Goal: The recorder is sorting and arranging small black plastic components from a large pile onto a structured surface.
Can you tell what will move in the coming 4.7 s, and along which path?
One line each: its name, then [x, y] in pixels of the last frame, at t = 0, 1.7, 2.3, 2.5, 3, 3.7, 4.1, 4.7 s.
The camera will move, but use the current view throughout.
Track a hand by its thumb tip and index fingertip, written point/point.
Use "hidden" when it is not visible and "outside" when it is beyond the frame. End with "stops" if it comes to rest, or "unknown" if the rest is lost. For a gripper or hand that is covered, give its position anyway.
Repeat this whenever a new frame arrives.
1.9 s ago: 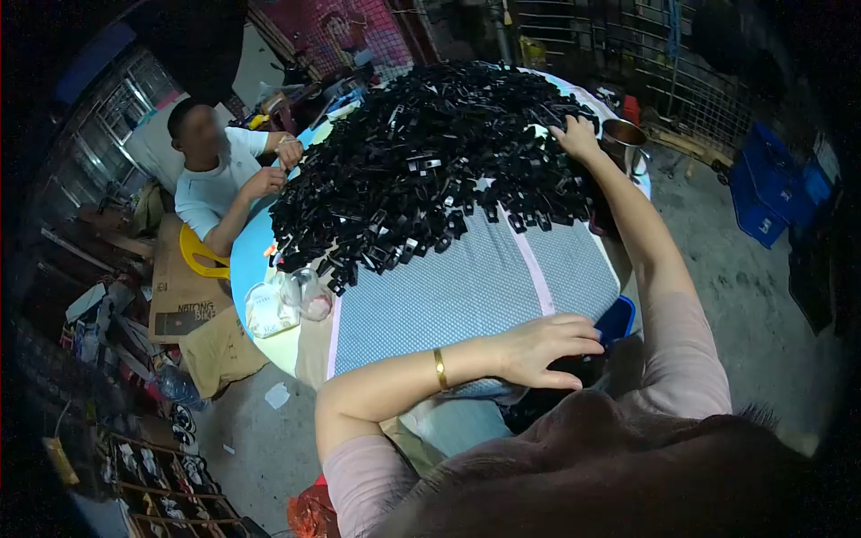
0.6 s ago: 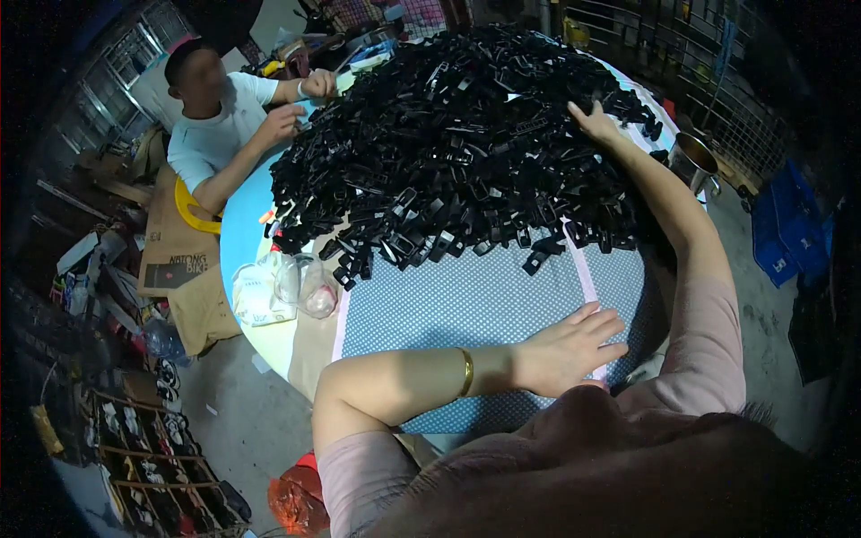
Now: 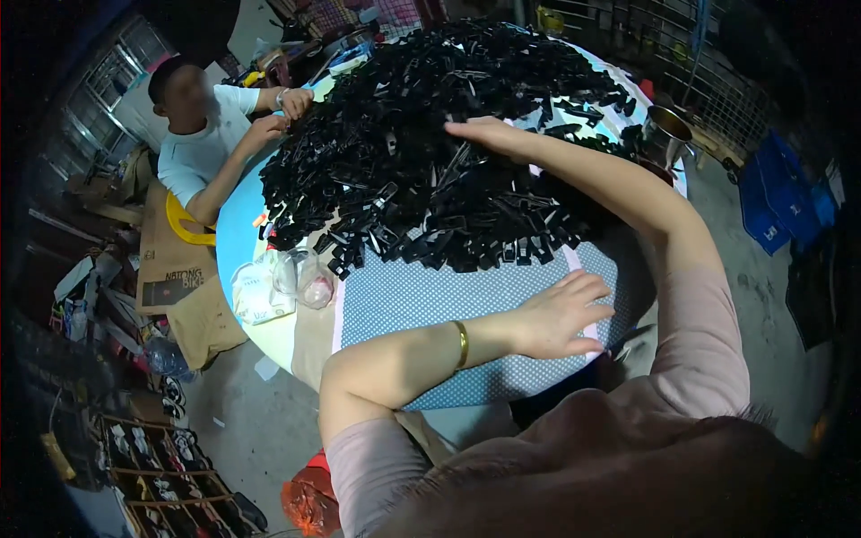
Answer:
black plastic clip: hidden [557, 279] [542, 283] [553, 297] [561, 294] [577, 330] stops
black plastic clip: hidden hidden hidden hidden hidden hidden [518, 257] [558, 289]
left hand: [592, 352]/[607, 313] [529, 289]/[527, 270] [530, 289]/[529, 266] [536, 301]/[536, 278] [529, 304]/[522, 285] [447, 230]/[434, 213] [493, 258]/[488, 239] [528, 302]/[516, 288]
right hand: [442, 128]/[451, 141] [535, 236]/[535, 221] [556, 247]/[552, 240] [564, 263]/[553, 259] [572, 292]/[570, 270] [542, 283]/[538, 262] [540, 245]/[544, 230] [570, 292]/[559, 267]

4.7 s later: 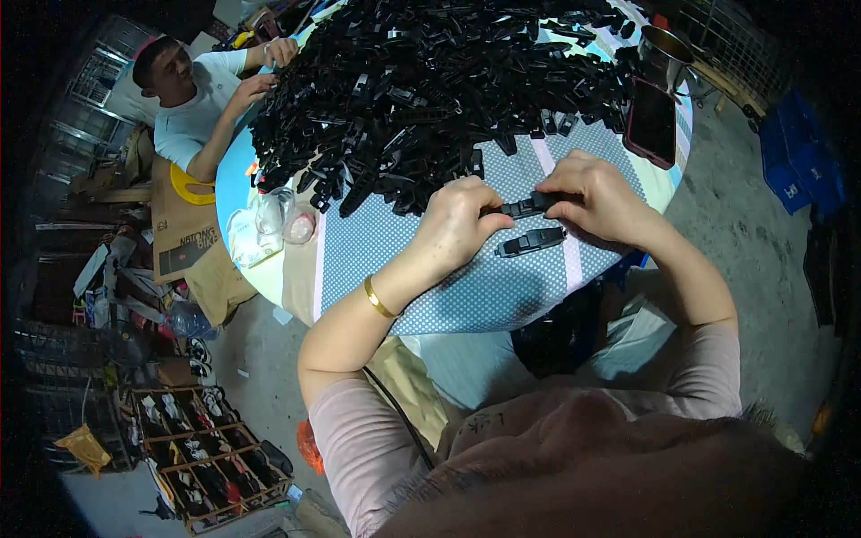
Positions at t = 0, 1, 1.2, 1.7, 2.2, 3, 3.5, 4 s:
black plastic clip: [522, 207] [544, 266] stops
black plastic clip: hidden hidden [478, 171] [524, 213] [528, 207] [545, 246] stops
black plastic clip: hidden hidden hidden [508, 173] [508, 173] [528, 197] [536, 210] [526, 206]
left hand: [507, 225]/[494, 211] [414, 136]/[406, 133] [457, 161]/[455, 157] [508, 217]/[502, 206] [509, 223]/[505, 210] [508, 211]/[506, 193] [519, 227]/[518, 208] [516, 219]/[515, 201]
right hand: [555, 215]/[541, 188] [520, 144]/[514, 129] [545, 157]/[535, 146] [562, 176]/[559, 155] [562, 208]/[553, 188] [576, 146]/[562, 124] [569, 159]/[557, 139] [550, 211]/[543, 193]

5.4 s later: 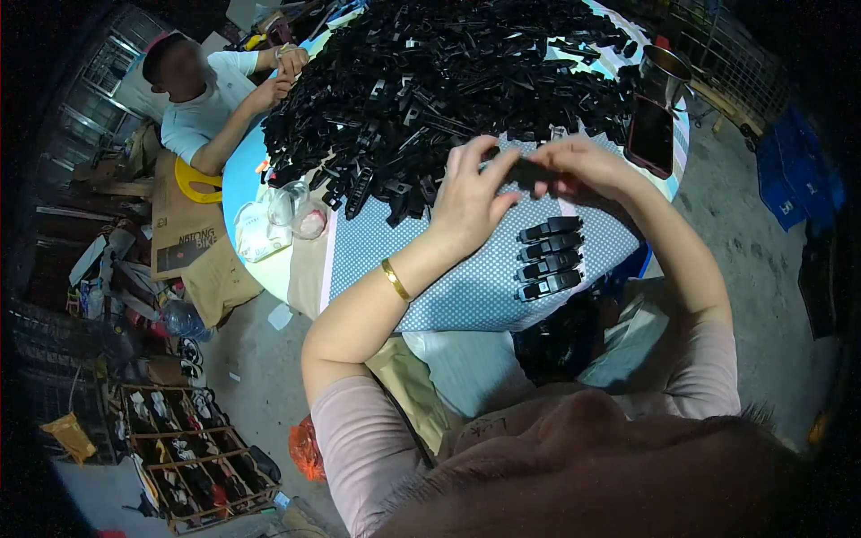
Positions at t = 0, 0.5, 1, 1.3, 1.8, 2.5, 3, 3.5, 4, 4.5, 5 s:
black plastic clip: [530, 175] [525, 199] [525, 204] [526, 205] [527, 206] [531, 221] [531, 221] [531, 221] [541, 218] [539, 203] [553, 222]
left hand: [511, 190]/[509, 155] [518, 214]/[524, 194] [517, 218]/[515, 199] [520, 219]/[515, 200] [523, 222]/[516, 208] [457, 151]/[460, 117] [515, 192]/[510, 189] [495, 206]/[524, 193] [522, 231]/[520, 214] [517, 219]/[511, 205] [461, 158]/[452, 141]
right hand: [542, 161]/[523, 164] [551, 148]/[553, 131] [546, 187]/[536, 181] [546, 204]/[537, 189] [542, 217]/[538, 196] [560, 165]/[552, 151] [568, 183]/[568, 163] [581, 204]/[559, 190] [587, 240]/[580, 216] [562, 212]/[557, 187] [559, 188]/[558, 169]

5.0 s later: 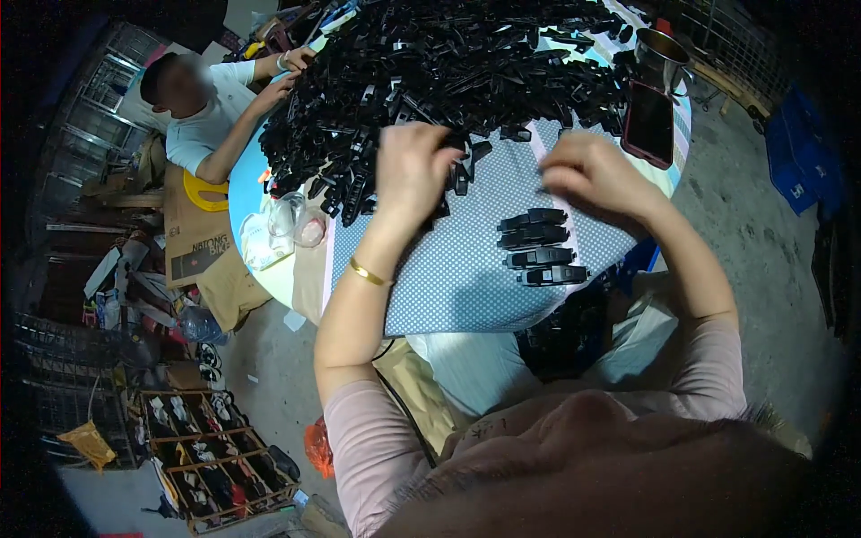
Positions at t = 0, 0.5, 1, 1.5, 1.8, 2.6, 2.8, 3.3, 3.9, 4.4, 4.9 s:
black plastic clip: hidden hidden [519, 182] [518, 182] [519, 184] [550, 230] stops
black plastic clip: hidden hidden hidden hidden hidden hidden [417, 101] [544, 183] [541, 190] stops
left hand: [451, 159]/[441, 141] [420, 170]/[410, 149] [505, 194]/[505, 176] [498, 187]/[499, 172] [502, 201]/[499, 187] [442, 110]/[403, 89] [435, 111]/[400, 90] [527, 192]/[533, 176] [527, 203]/[520, 185] stops
right hand: [552, 183]/[552, 164] [563, 182]/[549, 164] [580, 187]/[567, 167] [546, 186]/[537, 162] [549, 188]/[542, 169] [563, 124]/[572, 114] [566, 137]/[571, 128] [554, 134]/[551, 111] [560, 181]/[551, 157] [570, 198]/[566, 171] [563, 201]/[561, 173]

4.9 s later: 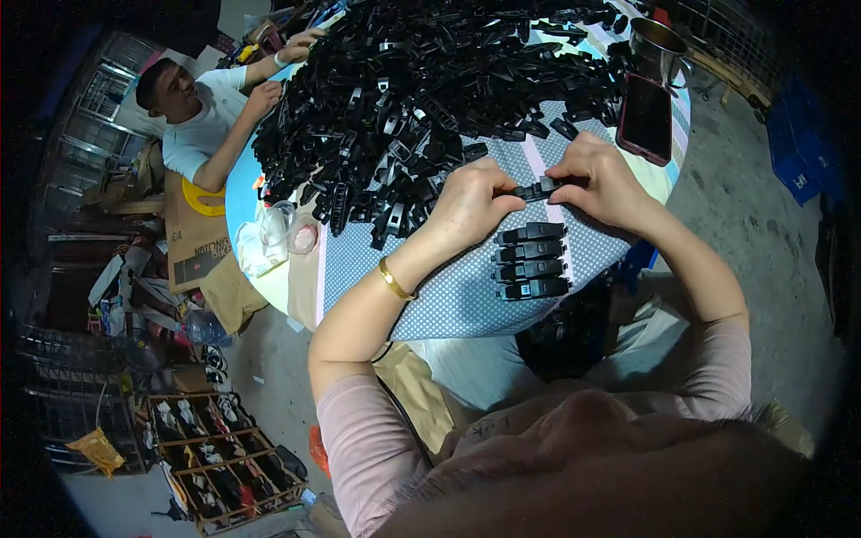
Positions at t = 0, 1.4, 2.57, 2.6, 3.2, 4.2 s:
black plastic clip: [533, 191] [567, 231] stops
black plastic clip: hidden [520, 180] [531, 187] [534, 187] [537, 191] [544, 211]
left hand: [516, 205]/[512, 189] [506, 175]/[509, 171] [520, 199]/[513, 179] [519, 200]/[511, 181] [529, 203]/[520, 188] [492, 147]/[498, 144]
right hand: [556, 202]/[553, 173] [552, 211]/[538, 206] [566, 192]/[563, 170] [566, 194]/[564, 173] [556, 199]/[552, 176] [565, 150]/[559, 136]

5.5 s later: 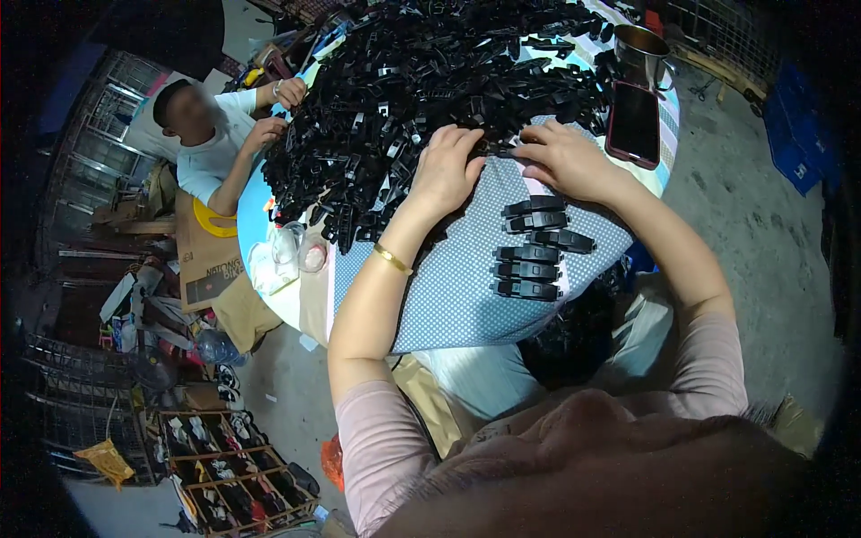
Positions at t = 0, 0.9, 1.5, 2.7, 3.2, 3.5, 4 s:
black plastic clip: hidden hidden [527, 189] [549, 207] hidden hidden hidden
black plastic clip: hidden hidden hidden [526, 176] [530, 212] [530, 179] [536, 195]
left hand: [483, 160]/[477, 136] [468, 135]/[460, 113] [514, 204]/[504, 190] [517, 187]/[512, 187] [512, 210]/[520, 195] [513, 192]/[509, 180] [521, 208]/[516, 190]
right hand: [529, 165]/[522, 148] [561, 169]/[555, 147] [550, 190]/[543, 169] [552, 169]/[552, 157] [581, 207]/[578, 184] [557, 178]/[553, 158] [561, 202]/[555, 180]

